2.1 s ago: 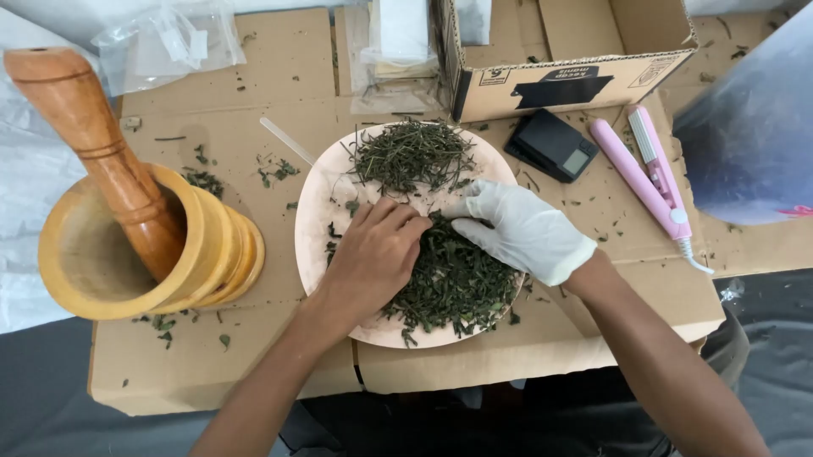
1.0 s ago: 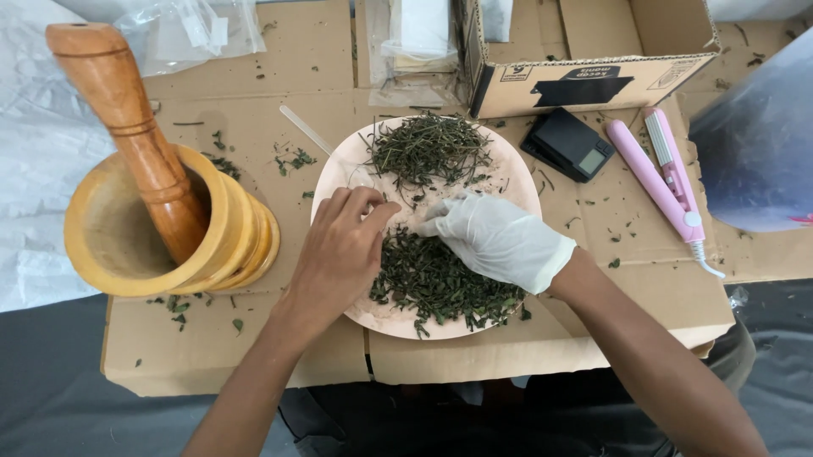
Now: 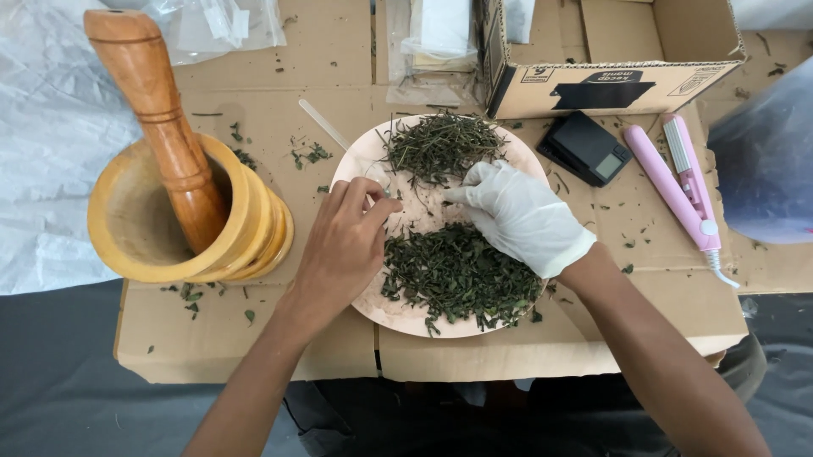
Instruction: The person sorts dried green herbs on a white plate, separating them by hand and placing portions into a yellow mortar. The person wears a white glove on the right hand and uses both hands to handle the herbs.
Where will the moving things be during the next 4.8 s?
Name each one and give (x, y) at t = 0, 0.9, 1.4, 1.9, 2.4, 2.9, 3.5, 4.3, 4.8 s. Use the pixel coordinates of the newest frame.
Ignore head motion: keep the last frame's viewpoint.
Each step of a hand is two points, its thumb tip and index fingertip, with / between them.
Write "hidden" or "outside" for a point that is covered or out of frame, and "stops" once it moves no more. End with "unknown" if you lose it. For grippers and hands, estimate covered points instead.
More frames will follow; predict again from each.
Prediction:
left hand: (371, 223)/(398, 211) (369, 223)/(395, 208) (384, 223)/(414, 212) (381, 223)/(412, 213) (421, 238)/(451, 232) (489, 231)/(499, 220) (498, 231)/(494, 236) (449, 190)/(445, 171) (440, 239)/(439, 236)
right hand: (469, 206)/(454, 209) (464, 205)/(453, 195) (504, 256)/(480, 221) (515, 231)/(496, 207) (502, 243)/(487, 222) (509, 244)/(493, 220) (514, 248)/(504, 229) (494, 140)/(495, 126) (514, 252)/(505, 232)

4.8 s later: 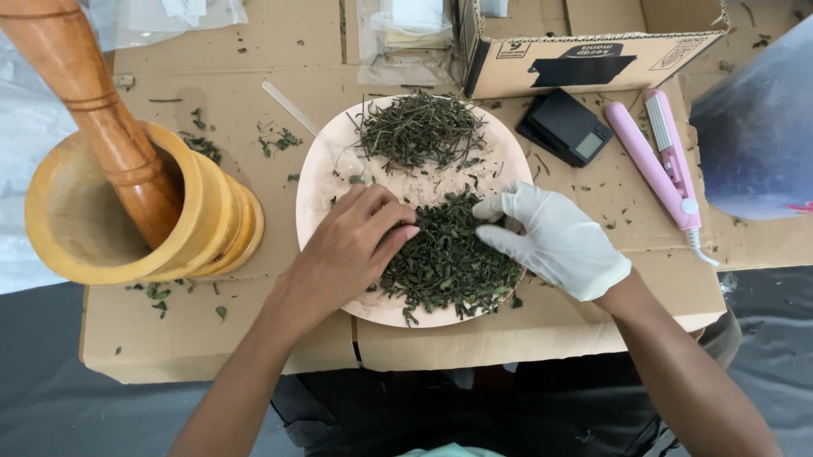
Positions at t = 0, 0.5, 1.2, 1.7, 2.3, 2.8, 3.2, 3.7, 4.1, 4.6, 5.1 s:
wooden pestle: (99, 112) (99, 112) (99, 112) (99, 112) (99, 112) (99, 112) (99, 112) (152, 102) outside (258, 86) (272, 120)
left hand: (412, 228)/(411, 224) (412, 254)/(402, 252) (410, 251)/(401, 253) (398, 236)/(398, 239) (406, 243)/(398, 240) (371, 264)/(368, 216) (341, 239)/(324, 192) (193, 131)/(151, 131) outside (287, 56)/(242, 31) (308, 101)/(256, 56)
right hand: (489, 238)/(479, 218) (453, 273)/(447, 259) (432, 253)/(424, 241) (439, 250)/(427, 226) (434, 136)/(441, 120) (521, 194)/(537, 163) (468, 184)/(475, 144) (220, 107)/(193, 55) outside (377, 152)/(372, 109) (385, 156)/(381, 128)

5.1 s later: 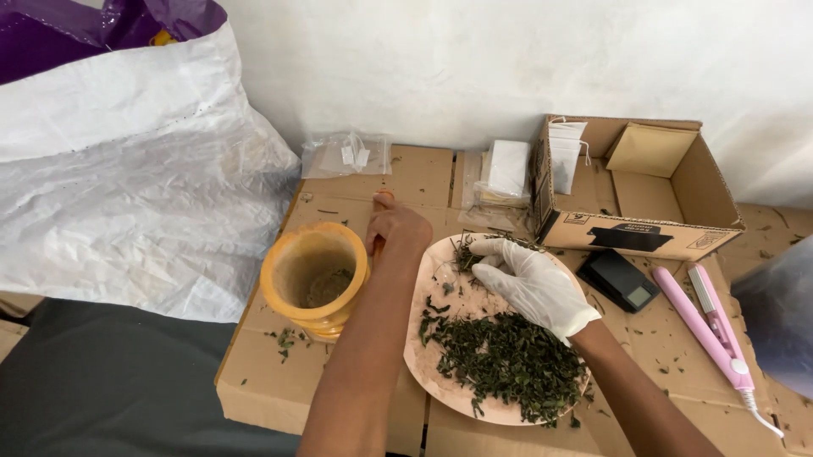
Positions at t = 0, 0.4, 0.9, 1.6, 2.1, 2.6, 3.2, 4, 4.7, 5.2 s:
wooden pestle: (380, 235) (392, 265) (373, 248) (365, 211) stops
yellow wooden mortar: (315, 279) (315, 279) (313, 281) (338, 298) (352, 299) (342, 300) stops
left hand: (409, 226)/(381, 193) (404, 211)/(401, 199) (346, 305)/(304, 226) (361, 347)/(312, 249) (399, 364)/(349, 249) (473, 346)/(482, 314) (499, 336)/(501, 306) (495, 323)/(501, 316) (536, 335)/(535, 326) (500, 255)/(491, 256)
right hand: (473, 272)/(470, 252) (471, 293)/(473, 265) (382, 311)/(367, 262) (380, 255)/(363, 239) (541, 356)/(529, 304) (527, 334)/(524, 305) (534, 331)/(536, 303) (529, 339)/(534, 312) (536, 329)/(538, 306) (553, 320)/(554, 300)

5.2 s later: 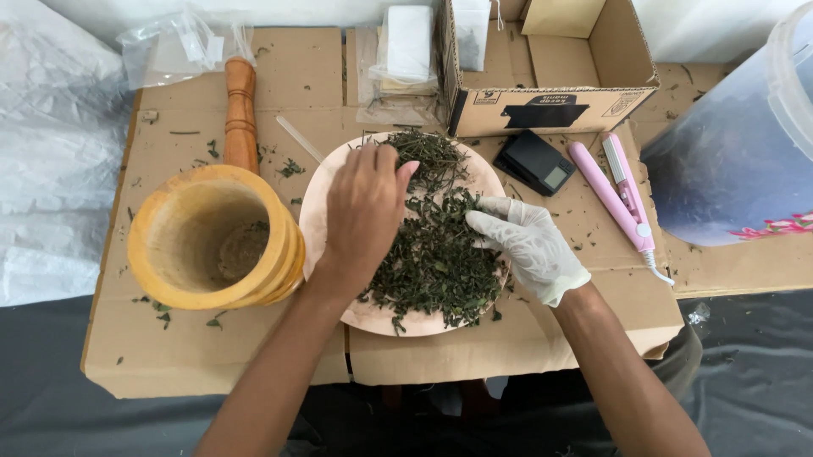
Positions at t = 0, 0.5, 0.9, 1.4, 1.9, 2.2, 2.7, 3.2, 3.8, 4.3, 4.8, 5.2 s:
handful of dried green leaves: (451, 213) (456, 209) (459, 209) (453, 207) (460, 213) (447, 187) (194, 253) (226, 261) stops
left hand: (405, 159)/(397, 163) (445, 230)/(443, 240) (424, 204)/(419, 217) (463, 240)/(478, 246) (420, 203)/(427, 196) (430, 227)/(420, 220) (400, 245)/(382, 276) (378, 248)/(391, 233) (365, 233)/(381, 222) (365, 241)/(384, 231) (386, 247)/(395, 242) (416, 257)/(417, 255)
right hand: (469, 221)/(470, 201) (462, 213)/(468, 196) (469, 211)/(473, 194) (460, 212)/(467, 196) (474, 214)/(476, 199) (452, 183)/(449, 164) (193, 247)/(166, 205) (454, 234)/(438, 218) (427, 249)/(402, 237) (457, 244)/(418, 224) (439, 273)/(416, 241) (447, 267)/(428, 244)

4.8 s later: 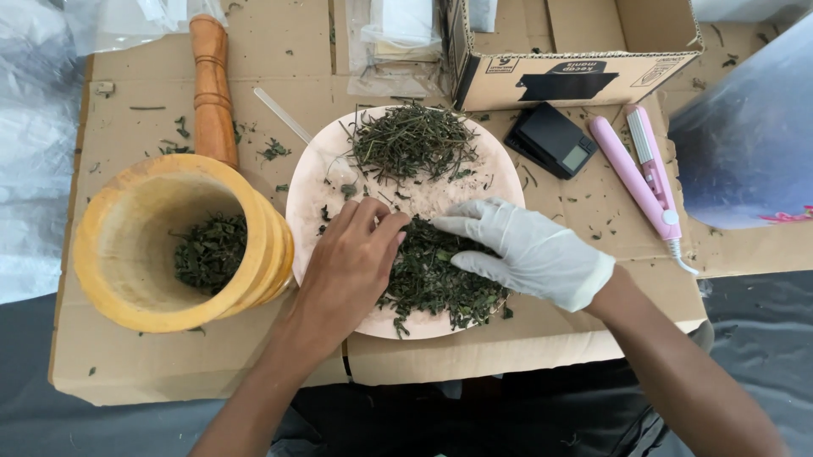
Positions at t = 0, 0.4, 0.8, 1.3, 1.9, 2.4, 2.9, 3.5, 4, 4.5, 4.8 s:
left hand: (397, 230)/(407, 224) (430, 240)/(431, 238) (424, 235)/(423, 238) (420, 235)/(421, 234) (441, 232)/(437, 235) (399, 167)/(398, 180) (437, 226)/(432, 232) (463, 227)/(461, 231) (429, 220)/(421, 226) (437, 263)/(425, 261) (429, 257)/(422, 255)
right hand: (456, 260)/(431, 223) (464, 252)/(443, 226) (465, 246)/(444, 220) (442, 243)/(449, 236) (454, 238)/(455, 234) (473, 235)/(471, 230) (481, 259)/(482, 251) (485, 224)/(490, 220) (467, 167)/(476, 171) (463, 242)/(463, 227) (473, 250)/(461, 229)

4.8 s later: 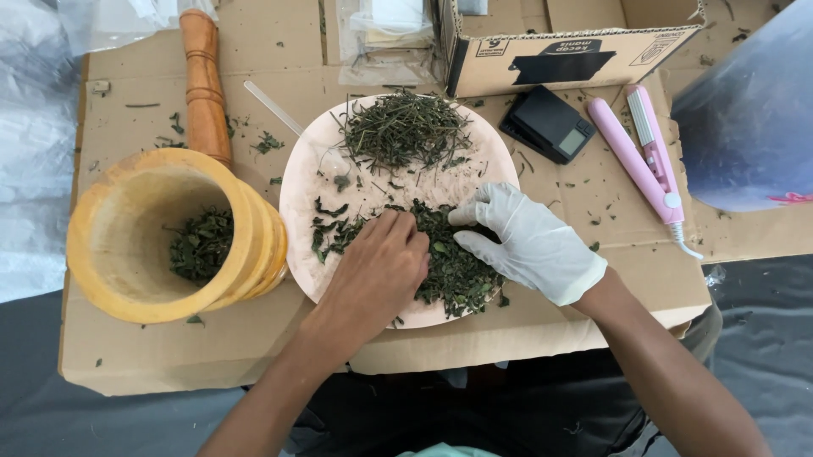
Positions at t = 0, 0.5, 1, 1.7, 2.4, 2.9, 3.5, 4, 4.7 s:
small bunch of dried green leaves: hidden hidden hidden hidden (463, 205) (460, 191) (488, 179) (475, 179) (477, 187)
left hand: (424, 249)/(418, 248) (424, 222)/(424, 231) (417, 221)/(416, 226) (416, 226)/(420, 227) (427, 221)/(430, 212) (505, 245)/(474, 244) (426, 161)/(401, 159) (467, 215)/(462, 201) (476, 222)/(468, 215)
right hand: (467, 241)/(455, 221) (445, 238)/(433, 215) (462, 191)/(450, 177) (442, 249)/(424, 203) (476, 219)/(472, 183) (484, 202)/(466, 196) (483, 188)/(494, 161) (469, 193)/(479, 161) (490, 204)/(485, 184)

